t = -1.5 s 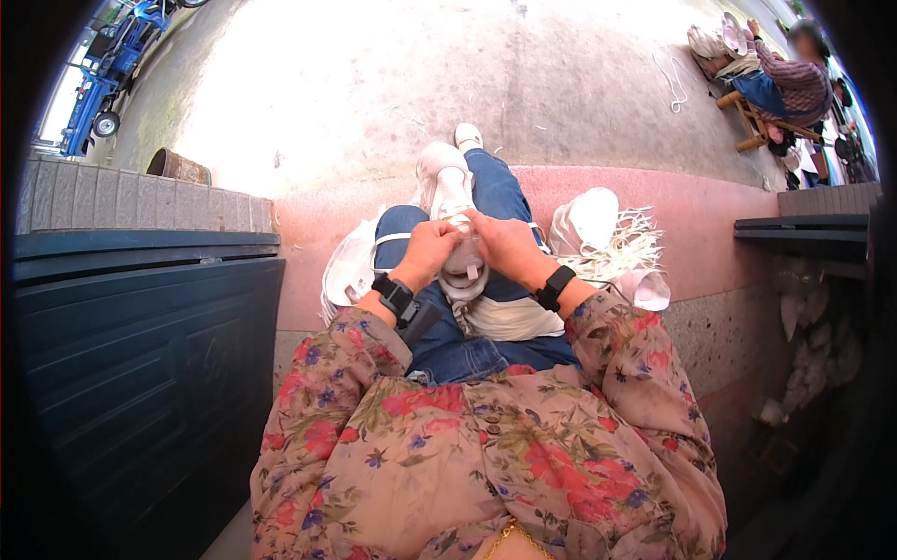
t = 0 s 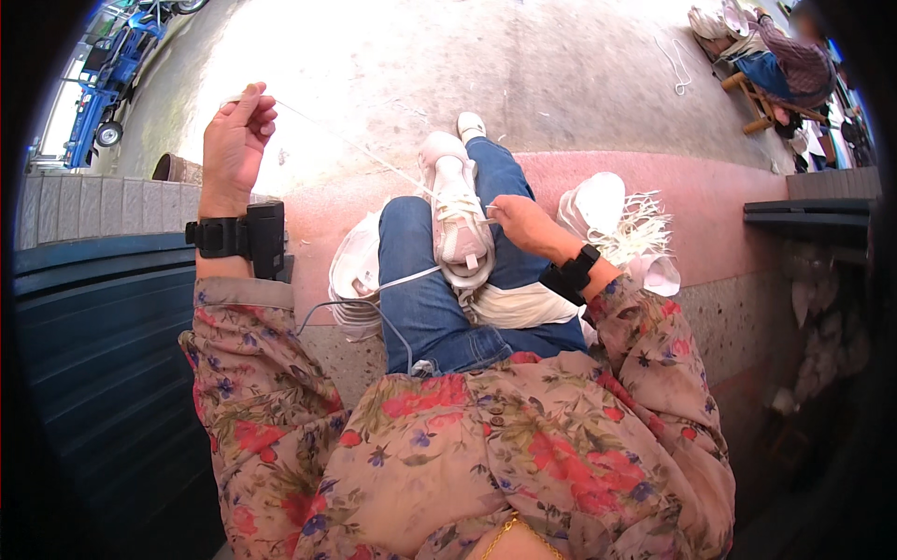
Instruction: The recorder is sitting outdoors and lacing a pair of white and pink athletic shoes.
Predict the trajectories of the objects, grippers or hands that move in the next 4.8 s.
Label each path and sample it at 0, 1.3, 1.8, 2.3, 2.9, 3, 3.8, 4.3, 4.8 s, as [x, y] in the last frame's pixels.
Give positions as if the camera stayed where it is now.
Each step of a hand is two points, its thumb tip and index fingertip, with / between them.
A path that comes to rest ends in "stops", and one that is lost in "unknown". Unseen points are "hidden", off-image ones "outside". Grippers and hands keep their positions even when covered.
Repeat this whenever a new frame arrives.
white shoelace: [448, 204] [449, 205] [454, 212] [449, 213] [460, 216] [455, 216] [449, 217] [449, 208] [467, 210]
left hand: [253, 87]/[265, 88] [357, 185]/[357, 166] [439, 223]/[439, 197] [409, 226]/[406, 200] [391, 226]/[386, 205] [422, 227]/[418, 206] [254, 266]/[254, 269] [443, 226]/[443, 223] [462, 220]/[465, 218]
right hand: [491, 213]/[497, 214] [469, 213]/[464, 207] [467, 218]/[459, 206] [479, 217]/[475, 197] [539, 212]/[534, 197] [587, 223]/[583, 211] [631, 257]/[627, 250] [476, 219]/[462, 208] [485, 216]/[480, 205]

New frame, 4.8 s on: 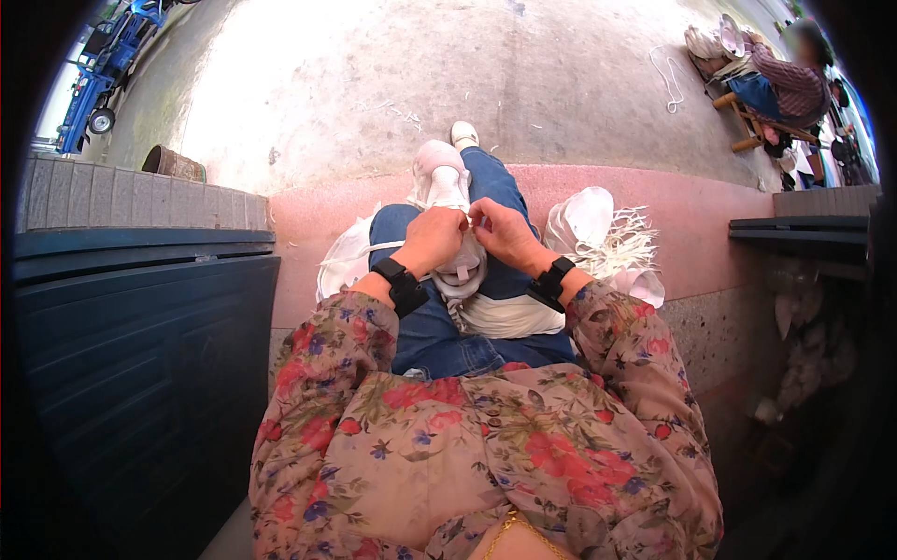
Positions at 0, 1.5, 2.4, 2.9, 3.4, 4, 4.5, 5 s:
white shoelace: [461, 220] [438, 216] [441, 229] [451, 229] [453, 225] stops
left hand: [456, 230]/[458, 228] [394, 250]/[400, 237] [205, 174]/[216, 172] [413, 257]/[416, 261] [420, 241]/[419, 240] [436, 252]/[425, 247] [430, 253]/[419, 244] [425, 246]/[423, 235]
right hand: [479, 227]/[475, 216] [453, 217]/[444, 201] [497, 237]/[486, 218] [716, 216]/[710, 201] [523, 256]/[516, 253] [486, 235]/[489, 235] [481, 244]/[485, 240] [496, 239]/[498, 235]

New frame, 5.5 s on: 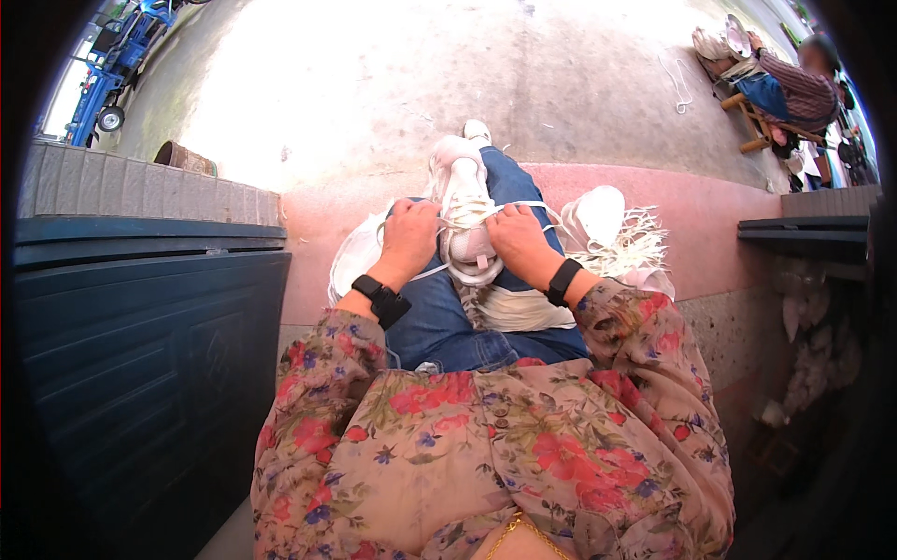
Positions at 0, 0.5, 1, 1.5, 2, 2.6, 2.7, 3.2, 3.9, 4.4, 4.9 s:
left hand: [438, 222]/[439, 209] [428, 229]/[429, 229] [427, 232]/[425, 233] [435, 227]/[432, 225] [443, 225]/[438, 227] [412, 215]/[422, 211] [401, 212]/[410, 207] [438, 222]/[438, 219] [425, 194]/[435, 208] [407, 231]/[408, 237] [428, 248]/[428, 254]
right hand: [497, 234]/[494, 227] [488, 211]/[491, 209] [491, 234]/[494, 231] [683, 135]/[680, 136] [478, 241]/[478, 251] [459, 241]/[462, 239] [463, 247]/[467, 245] [614, 214]/[588, 225] [655, 110]/[640, 106] [514, 231]/[509, 232] [507, 235]/[508, 236]

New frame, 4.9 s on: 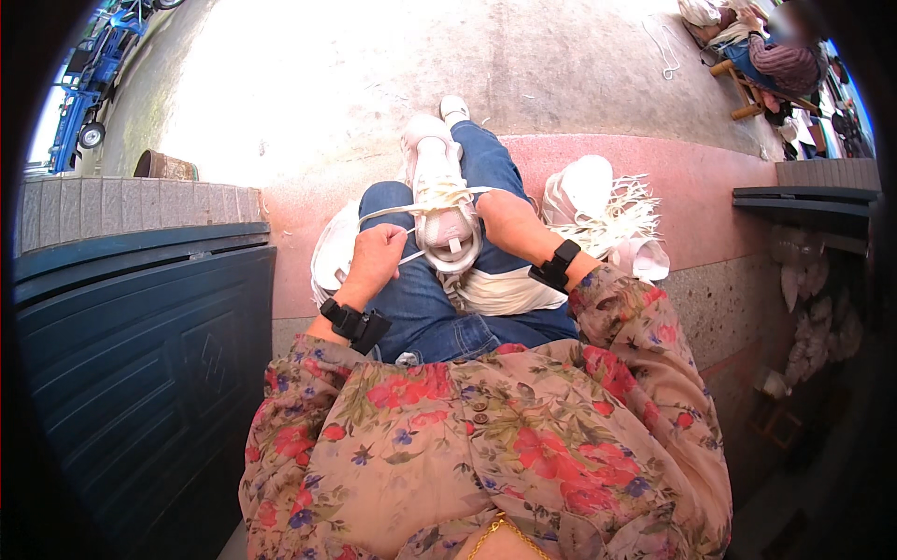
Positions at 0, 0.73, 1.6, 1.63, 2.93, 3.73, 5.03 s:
white and pink shoe upper: [335, 249] [335, 249] [335, 249] [335, 249] [363, 239] [316, 243] [447, 222]
left hand: [404, 233]/[405, 240] [422, 225]/[412, 230] [432, 235]/[429, 231] [434, 229]/[431, 226] [351, 226]/[349, 224] [297, 220]/[297, 228] [441, 238]/[427, 242]
right hand: [486, 214]/[488, 215] [480, 220]/[478, 213] [475, 227]/[473, 224] [473, 224]/[470, 220] [531, 219]/[529, 212] [341, 266]/[339, 241] [467, 250]/[476, 206]

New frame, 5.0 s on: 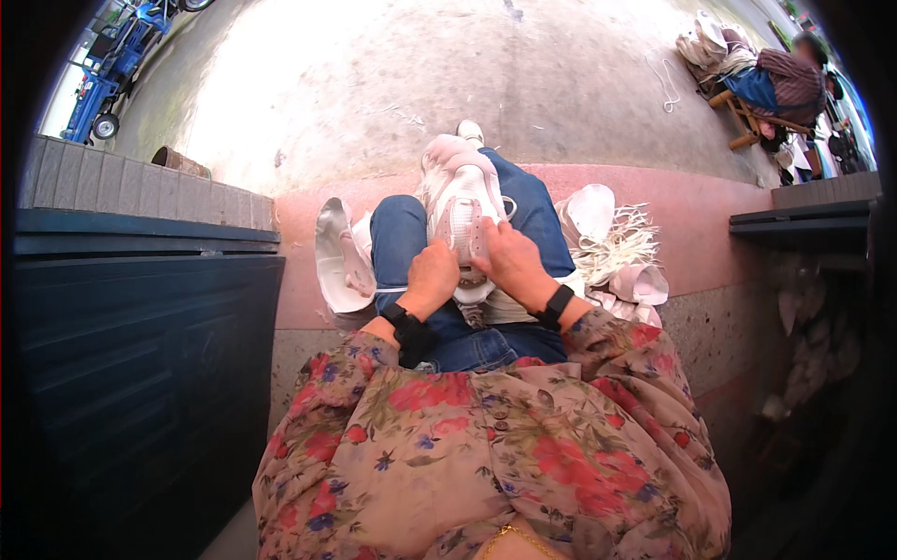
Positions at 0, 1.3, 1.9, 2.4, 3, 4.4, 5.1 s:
white and pink shoe upper: [345, 259] [323, 230] [345, 234] stops
white shoelace: hidden hidden hidden hidden hidden [538, 280] [489, 252]
left hand: [455, 249]/[440, 254] [265, 246]/[258, 253] [441, 241]/[437, 229] [454, 277]/[450, 271] [440, 225]/[427, 236] [529, 283]/[525, 278] [451, 263]/[450, 269]
right hand: [479, 261]/[490, 220] [461, 268]/[458, 264] [488, 222]/[487, 215] [498, 261]/[492, 256] [489, 232]/[493, 222] [552, 283]/[552, 278] [529, 235]/[519, 226]

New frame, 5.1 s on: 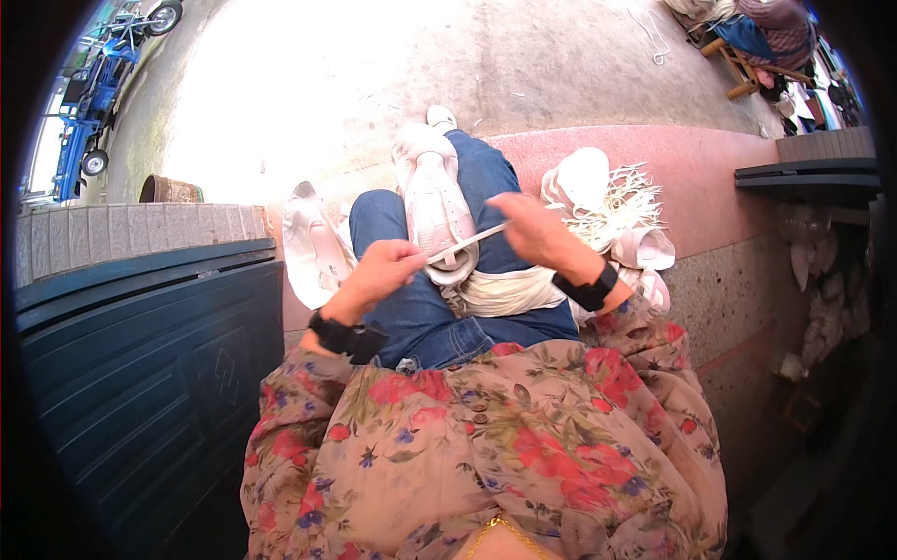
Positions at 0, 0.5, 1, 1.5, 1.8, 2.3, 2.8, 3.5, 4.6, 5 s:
white shoelace: [464, 244] [481, 191] [479, 181] [445, 193] [446, 191] [440, 190] [431, 187] [433, 189] [452, 193] [445, 190]
left hand: [426, 260]/[426, 265] [451, 230]/[445, 219] [457, 279]/[460, 272] [433, 198]/[421, 192] [436, 193]/[425, 190] [434, 192]/[423, 190] [427, 195]/[420, 190] [98, 270]/[99, 266] [441, 195]/[444, 201] [440, 188]/[446, 192]
right hand: [505, 222]/[494, 212] [497, 201]/[490, 216] [482, 187]/[478, 194] [454, 193]/[456, 199] [455, 189]/[459, 195] [448, 186]/[452, 188] [442, 185]/[435, 179] [606, 183]/[600, 171] [473, 201]/[472, 204] [460, 192]/[460, 192]

